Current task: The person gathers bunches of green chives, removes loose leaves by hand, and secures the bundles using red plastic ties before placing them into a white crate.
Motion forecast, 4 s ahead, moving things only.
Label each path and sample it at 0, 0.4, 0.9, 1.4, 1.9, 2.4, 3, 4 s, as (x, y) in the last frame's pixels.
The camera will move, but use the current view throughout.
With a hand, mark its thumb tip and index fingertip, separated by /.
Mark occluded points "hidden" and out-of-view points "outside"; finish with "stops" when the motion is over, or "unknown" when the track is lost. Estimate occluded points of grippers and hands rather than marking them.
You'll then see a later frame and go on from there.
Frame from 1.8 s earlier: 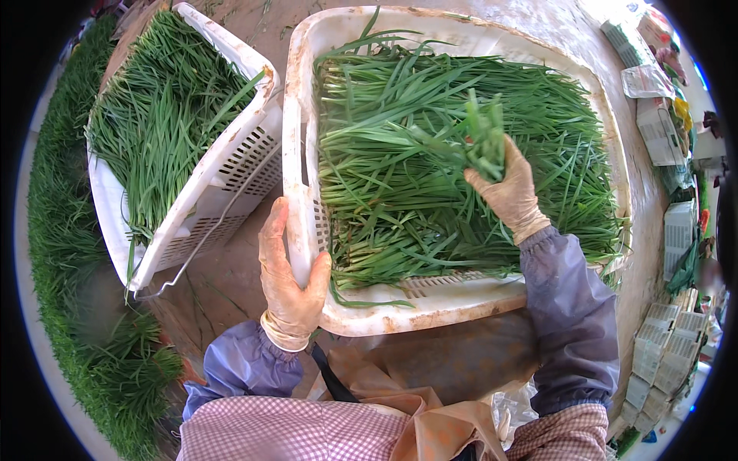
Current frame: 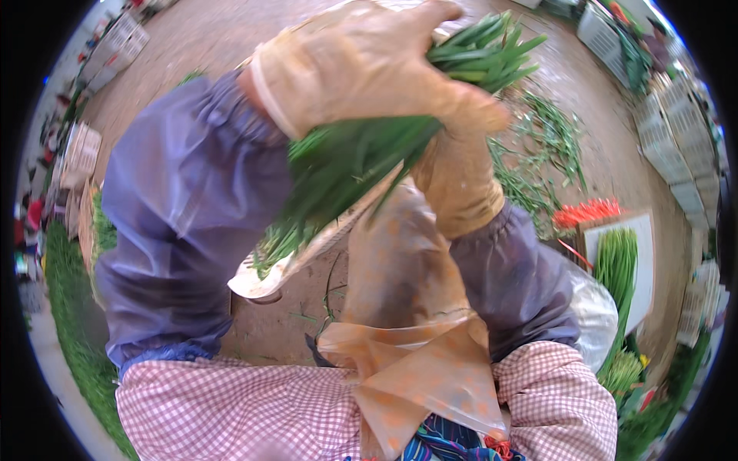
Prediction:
handful of green chives: (386, 133) (523, 269) (476, 256) (502, 156) (501, 124) (498, 205) (445, 236) (477, 300)
pile of loose chive scraps: (525, 179) (525, 179) (525, 179) (456, 215) (549, 141) (548, 131) stops
left hand: (483, 121)/(439, 28) (506, 333)/(498, 293) (480, 294)/(478, 271) (517, 191)/(501, 179) (532, 182)/(497, 179) (507, 225)/(498, 218) (463, 245)/(453, 247) (420, 380)/(438, 297)
right hand: (419, 106)/(396, 81) (542, 247)/(517, 202) (536, 224)/(508, 229) (406, 281)/(400, 283) (523, 147)/(520, 146) (535, 182)/(490, 159) (466, 216)/(452, 213) (537, 205)/(522, 187)

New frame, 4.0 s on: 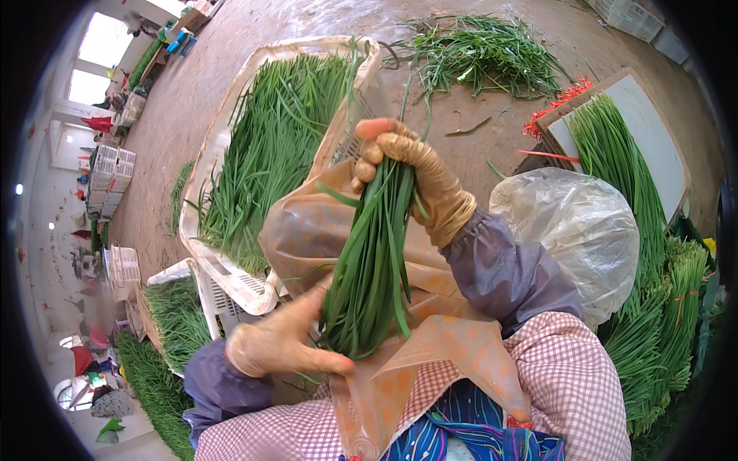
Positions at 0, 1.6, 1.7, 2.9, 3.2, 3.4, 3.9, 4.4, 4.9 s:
handful of green chives: (371, 254) (367, 239) (369, 240) (395, 191) (426, 158) (489, 161) (481, 198) (469, 194) (419, 150)
left hand: (348, 342)/(348, 262) (388, 278)/(388, 261) (389, 278)/(389, 261) (419, 229)/(407, 174) (433, 227)/(401, 163) (444, 247)/(441, 194) (474, 175)/(470, 179) (436, 239)/(448, 190) (350, 49)/(363, 49)
right hand: (388, 138)/(364, 132) (443, 179)/(443, 170) (432, 179)/(431, 176) (445, 220)/(438, 167) (386, 186)/(387, 177) (459, 160)/(458, 163) (451, 184)/(451, 182) (442, 200)/(435, 190) (462, 263)/(441, 231)

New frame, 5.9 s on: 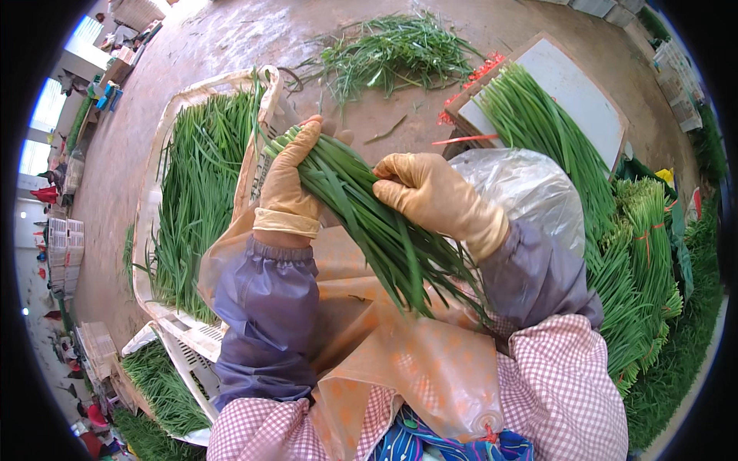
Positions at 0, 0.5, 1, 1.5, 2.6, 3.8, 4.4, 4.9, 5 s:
handful of green chives: (363, 207) (370, 230) (365, 216) (406, 190) (584, 147) hidden hidden hidden hidden
red plastic tie: (465, 139) (465, 139) (465, 139) (465, 139) (465, 139) (480, 132) (481, 145) (457, 162) (461, 165)
left hand: (314, 124)/(314, 119) (296, 150)/(305, 139) (335, 160)/(338, 139) (341, 151)/(318, 130) (423, 163)/(423, 148) (504, 128)/(495, 132) (482, 125)/(479, 129) (461, 168)/(456, 171) (474, 167)/(472, 175)
right hand: (374, 190)/(370, 180) (449, 213)/(432, 204) (348, 258)/(372, 148) (405, 215)/(420, 146) (573, 169)/(581, 123) (532, 120)/(546, 128) (516, 125)/(532, 128) (480, 157)/(480, 153) (481, 163)/(480, 164)

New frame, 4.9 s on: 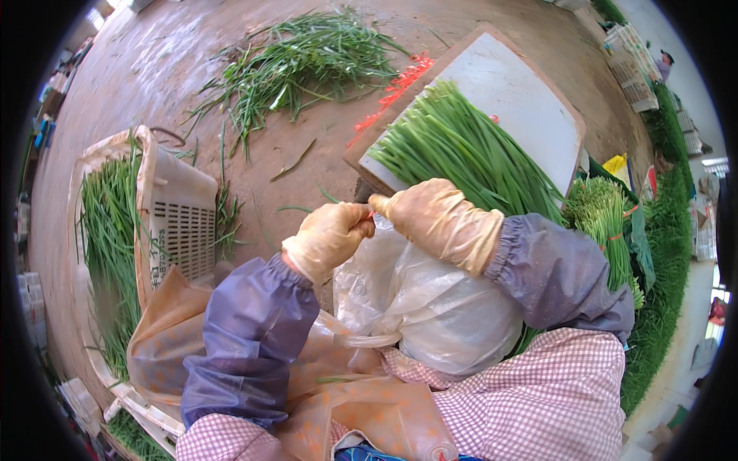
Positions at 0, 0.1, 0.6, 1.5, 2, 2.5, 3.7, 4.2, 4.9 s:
large bundle of green chives: (461, 156) (461, 156) (461, 156) (461, 156) (461, 156) (461, 156) (461, 156) (461, 156) (487, 180)
red plastic tie: (369, 214) (372, 223) (399, 202) (413, 212) (415, 235) (418, 239) (405, 214) (412, 236) (482, 187)
left hand: (372, 228)/(368, 228) (385, 234)/(385, 241) (405, 216)/(411, 208) (415, 222)/(422, 211) (410, 219)/(426, 211) (407, 226)/(424, 216) (406, 227)/(408, 217) (414, 231)/(419, 226) (455, 182)/(468, 171)
right hand: (394, 215)/(394, 207) (395, 226)/(394, 223) (429, 198)/(427, 191) (484, 120)/(497, 127) (491, 136)/(492, 123) (468, 128)/(468, 112) (485, 124)/(495, 129) (494, 130)/(498, 131) (474, 132)/(472, 130)

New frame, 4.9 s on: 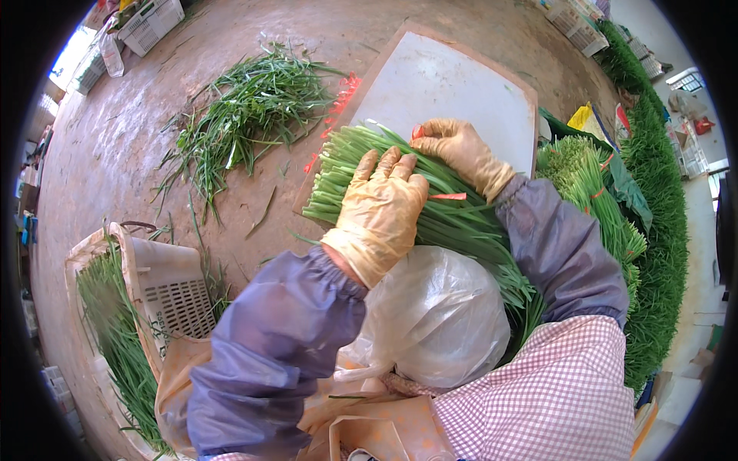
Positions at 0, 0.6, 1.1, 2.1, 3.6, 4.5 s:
large bundle of green chives: (429, 198) (422, 203) (427, 205) (412, 204) (408, 208) (402, 208)
red plastic tie: (438, 196) (416, 152) (412, 151) (405, 222) (397, 231) (397, 231)
left hand: (406, 203)/(416, 187) (400, 178)/(397, 174) (403, 168)/(396, 164) (405, 230)/(394, 191) (202, 157)/(209, 155) (280, 143)/(273, 145)
right hand: (415, 144)/(415, 142) (411, 159)/(411, 157) (412, 154)/(411, 151) (421, 203)/(428, 197) (401, 207)/(408, 198) (399, 212)/(406, 204)

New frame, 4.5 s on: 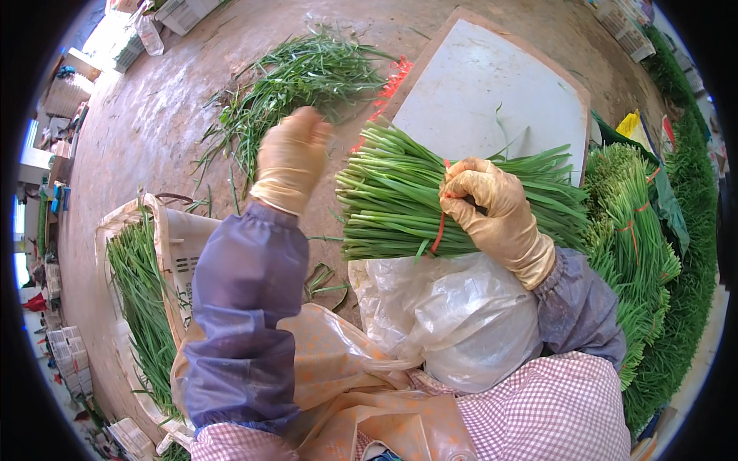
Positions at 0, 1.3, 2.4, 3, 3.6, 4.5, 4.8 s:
large bundle of green chives: (450, 202) (470, 156) (485, 163) (504, 114) (508, 66) (506, 168) (507, 185)
red plastic tie: (442, 225) (444, 164) (456, 182) (464, 160) (445, 189) (470, 207) (470, 223)
left hand: (324, 123)/(316, 125) (439, 199)/(410, 148) (446, 204)/(424, 129) (481, 210)/(443, 105) (483, 238)/(430, 100) (439, 206)/(439, 132) (447, 225)/(465, 142)
right hand: (445, 205)/(453, 197) (457, 208)/(457, 204) (467, 227)/(464, 232) (493, 191)/(485, 182) (457, 199)/(459, 168) (500, 215)/(488, 245) (489, 259)/(480, 269)

